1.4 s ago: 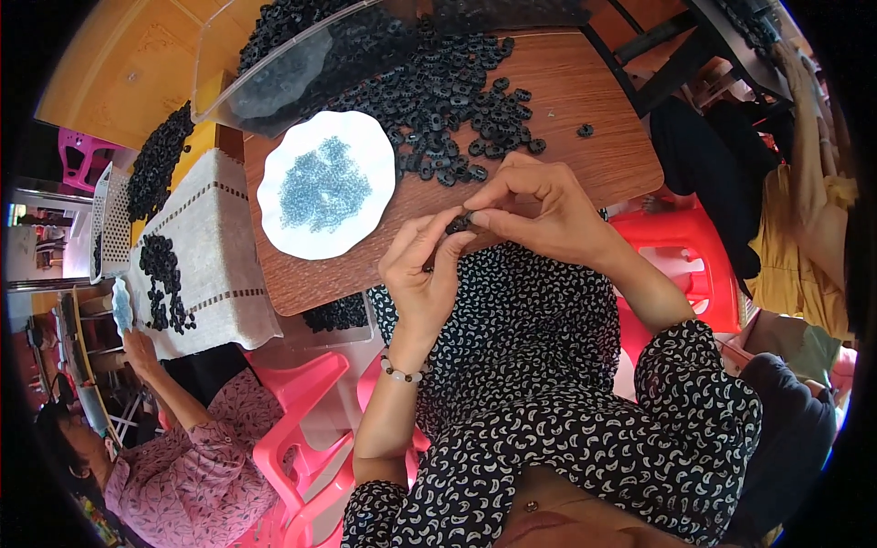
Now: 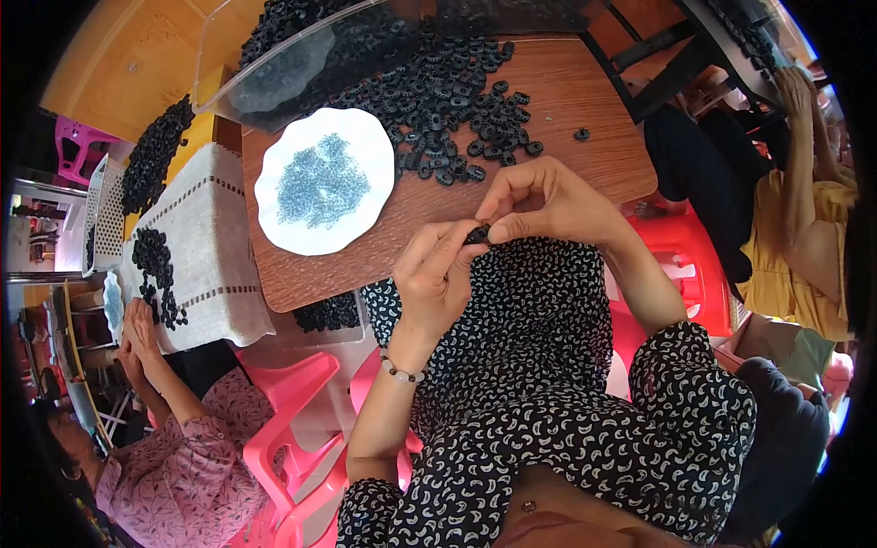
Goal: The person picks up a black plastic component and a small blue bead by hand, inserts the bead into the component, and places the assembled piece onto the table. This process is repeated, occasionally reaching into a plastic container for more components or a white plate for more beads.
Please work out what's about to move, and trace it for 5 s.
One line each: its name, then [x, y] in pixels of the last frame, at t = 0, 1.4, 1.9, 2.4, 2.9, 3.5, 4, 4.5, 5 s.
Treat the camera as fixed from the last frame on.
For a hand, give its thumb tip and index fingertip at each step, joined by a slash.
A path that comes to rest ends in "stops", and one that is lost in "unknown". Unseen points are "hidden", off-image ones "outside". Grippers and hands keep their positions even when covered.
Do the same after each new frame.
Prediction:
black plastic cord lock: hidden hidden hidden hidden hidden [494, 150] [470, 220] [454, 212] [436, 208]
left hand: [477, 241]/[475, 220] [480, 245]/[470, 217] [482, 242]/[463, 212] [472, 226]/[469, 212] [472, 228]/[468, 224] [469, 229]/[464, 213] [473, 232]/[462, 197] [458, 218]/[454, 199] [442, 210]/[447, 192]
right hand: [493, 239]/[484, 221] [490, 209]/[455, 240] [477, 230]/[479, 235] outside [503, 78]/[507, 82] [505, 152]/[512, 139] [491, 224]/[471, 206] [409, 163]/[406, 154] [369, 170]/[368, 162]

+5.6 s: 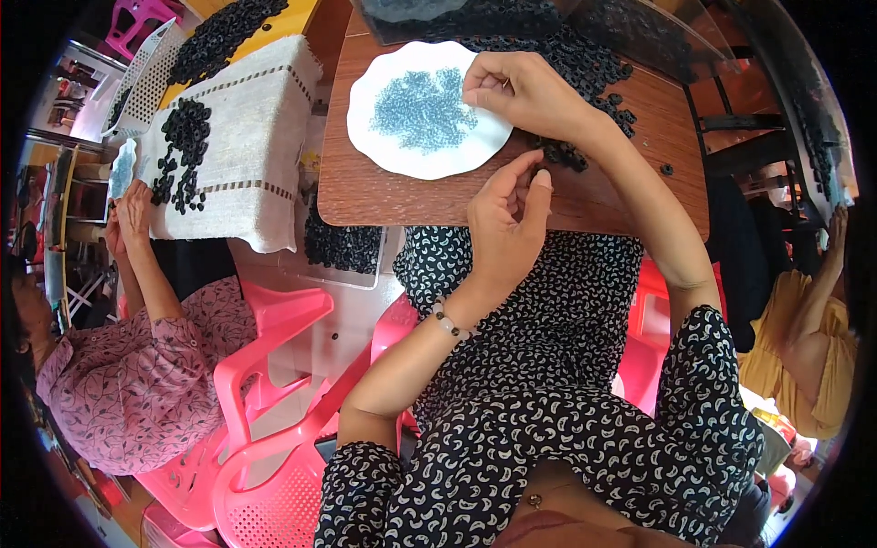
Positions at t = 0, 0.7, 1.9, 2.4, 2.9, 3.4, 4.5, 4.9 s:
black plastic cord lock: [537, 169] [514, 159] [531, 169] [547, 172] [551, 185] [572, 213] [559, 201] [558, 199]
small bluish metal spring: [463, 101] [530, 149] hidden [551, 165] [553, 178] hidden hidden hidden
left hand: [544, 176]/[544, 156] [519, 169]/[510, 137] [534, 179]/[528, 148] [543, 180]/[550, 158] [546, 191]/[554, 170] [567, 223]/[575, 209] [561, 209]/[567, 195] unknown
right hand: [471, 95]/[473, 91] [541, 150]/[532, 147] [549, 167]/[549, 157] [558, 167]/[560, 160] [574, 197]/[562, 167] [585, 221]/[583, 206] [606, 95]/[601, 90] [591, 102]/[593, 93]

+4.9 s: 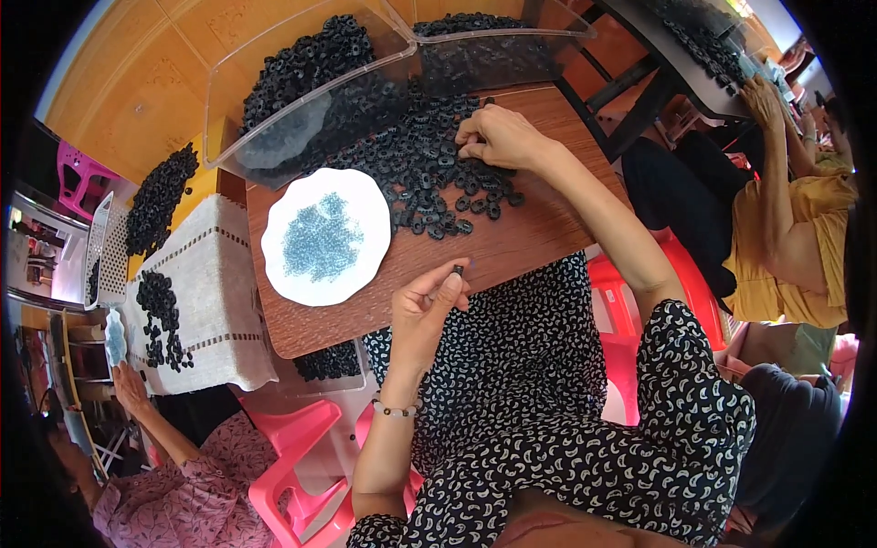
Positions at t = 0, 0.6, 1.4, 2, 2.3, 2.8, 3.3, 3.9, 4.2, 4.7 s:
black plastic cord lock: [455, 269] [451, 267] [456, 268] [459, 274] [464, 279] [465, 282] [462, 282] [461, 276] [467, 283] [471, 285]
right hand: [467, 153]/[467, 143] [470, 182]/[471, 177] [475, 265]/[470, 260] [475, 267]/[477, 265] [476, 277]/[486, 274] [479, 283]/[491, 277] [476, 280]/[483, 278] [478, 264]/[465, 262] [478, 267]/[451, 276] [484, 270]/[449, 292]

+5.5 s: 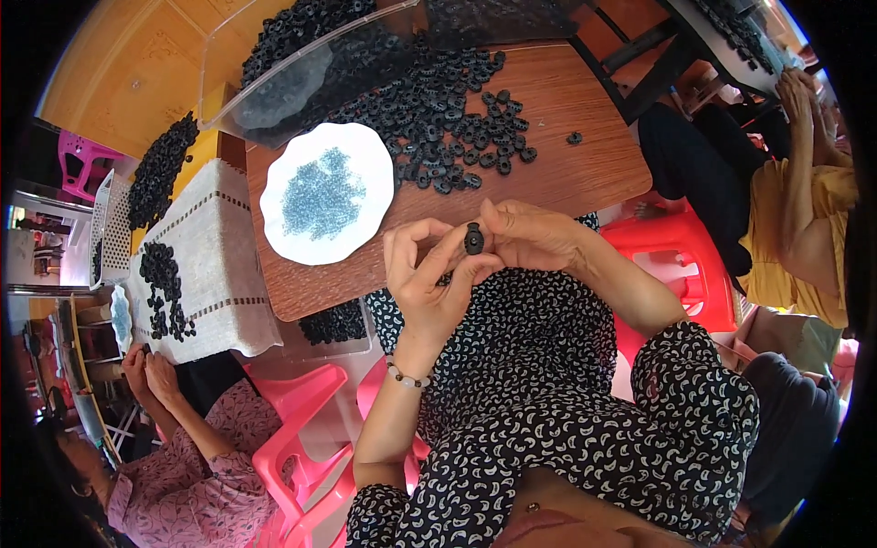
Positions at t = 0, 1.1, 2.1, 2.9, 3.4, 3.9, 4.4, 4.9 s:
black plastic cord lock: hidden hidden [495, 132] [456, 215] [452, 220] [415, 218] [392, 217] [393, 214]
left hand: [482, 255]/[467, 227] [461, 236]/[453, 222] [466, 236]/[461, 230] [436, 223]/[439, 207] [447, 228]/[442, 208] [422, 222]/[414, 196] [403, 222]/[388, 195] [403, 221]/[381, 193]
right hand: [489, 198]/[469, 256] [487, 27]/[489, 52] [497, 140]/[500, 124] [467, 214]/[443, 205] [469, 221]/[447, 211] [404, 159]/[394, 154] [371, 169]/[369, 162] [365, 156]/[368, 152]

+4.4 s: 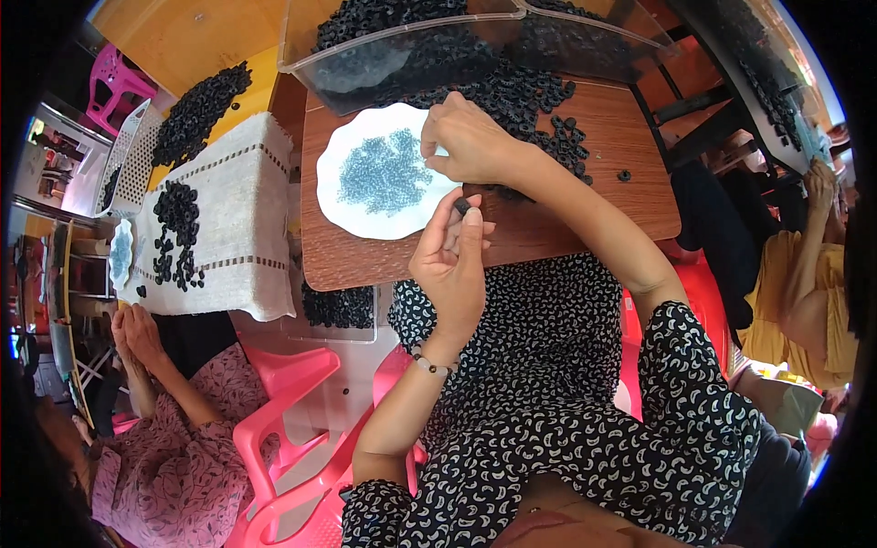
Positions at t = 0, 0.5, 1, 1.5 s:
small bluish metal spring: hidden [434, 147] [460, 177] [483, 203]
left hand: [474, 213]/[460, 185] [473, 213]/[454, 182] [464, 213]/[446, 182] [447, 209]/[461, 206]
right hand: [437, 159]/[436, 152] [441, 144]/[442, 141] [471, 177]/[466, 176] [498, 203]/[492, 204]

